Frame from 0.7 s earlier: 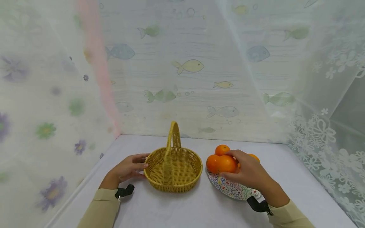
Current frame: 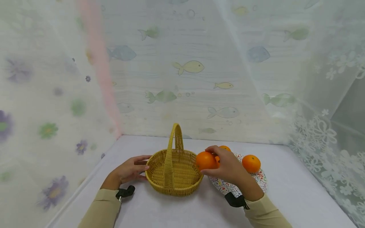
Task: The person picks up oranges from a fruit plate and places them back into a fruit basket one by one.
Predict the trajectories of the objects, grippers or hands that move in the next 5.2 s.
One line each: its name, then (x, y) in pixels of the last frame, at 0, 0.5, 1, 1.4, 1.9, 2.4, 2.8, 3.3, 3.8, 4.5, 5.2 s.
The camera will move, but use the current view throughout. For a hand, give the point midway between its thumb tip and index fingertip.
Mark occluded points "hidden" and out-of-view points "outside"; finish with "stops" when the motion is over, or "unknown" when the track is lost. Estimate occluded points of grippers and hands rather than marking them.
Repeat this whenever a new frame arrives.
orange: (205, 161) (195, 163) (190, 169) (189, 172) (190, 172) (184, 173) (162, 165) stops
right hand: (202, 162) (192, 165) (188, 171) (188, 173) (187, 172) (187, 169) (188, 169) (201, 158) (216, 151) (234, 150) (242, 156)

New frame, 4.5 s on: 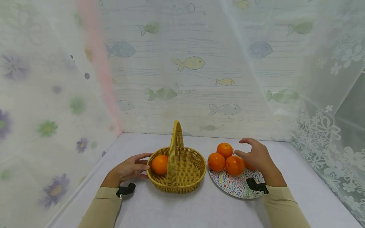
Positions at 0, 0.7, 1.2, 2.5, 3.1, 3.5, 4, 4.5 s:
orange: (252, 162) (252, 162) (252, 160) (252, 153) (249, 149) (246, 147) (240, 147) (232, 149)
right hand: (235, 147) (243, 153) (246, 156) (247, 149) (244, 145) (240, 143) (234, 143) (227, 145)

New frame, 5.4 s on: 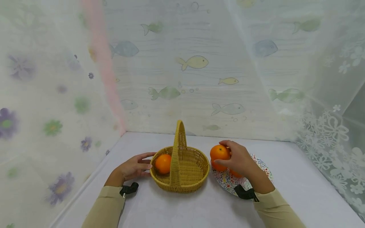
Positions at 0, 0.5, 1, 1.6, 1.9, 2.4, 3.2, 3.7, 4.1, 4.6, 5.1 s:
orange: (220, 155) (209, 156) (201, 158) (194, 163) (189, 166) (188, 168) stops
right hand: (215, 152) (203, 154) (195, 156) (189, 162) (185, 165) (183, 167) (186, 165) (197, 160) (207, 161) (218, 162) (226, 161)

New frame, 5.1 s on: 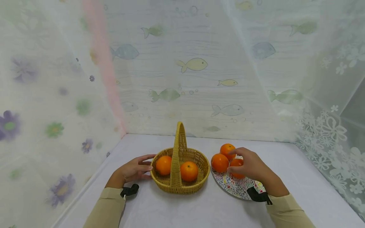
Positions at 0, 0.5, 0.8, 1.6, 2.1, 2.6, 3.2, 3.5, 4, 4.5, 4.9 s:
orange: (238, 168) (238, 168) (238, 168) (237, 168) (238, 167) (239, 164) (238, 162) (236, 162) (233, 159) (226, 155) (219, 153)
right hand: (226, 162) (229, 164) (230, 165) (231, 167) (231, 167) (232, 164) (232, 161) (229, 161) (226, 158) (219, 155) (213, 152)

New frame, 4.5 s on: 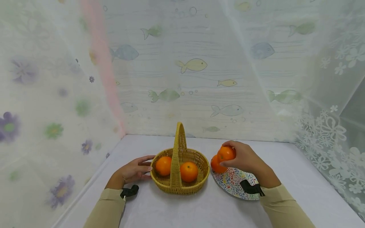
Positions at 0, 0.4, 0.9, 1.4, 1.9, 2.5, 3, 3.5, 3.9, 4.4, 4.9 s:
orange: (226, 155) (219, 154) (210, 155) (202, 159) (200, 161) (197, 165) (196, 168) (195, 171) stops
right hand: (219, 155) (213, 153) (204, 154) (197, 159) (194, 161) (191, 165) (190, 168) (189, 169) (189, 169) (190, 168) (196, 163)

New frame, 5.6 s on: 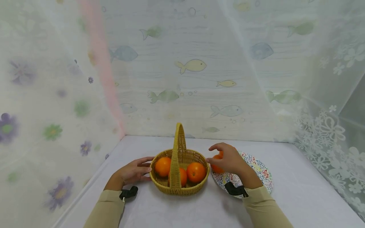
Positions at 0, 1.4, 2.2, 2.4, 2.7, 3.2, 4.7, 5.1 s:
orange: (218, 164) (219, 164) (219, 163) (219, 163) (218, 162) (216, 160) (204, 153) (200, 153)
right hand: (206, 155) (214, 159) (214, 162) (214, 162) (214, 161) (213, 159) (202, 152) (198, 152)

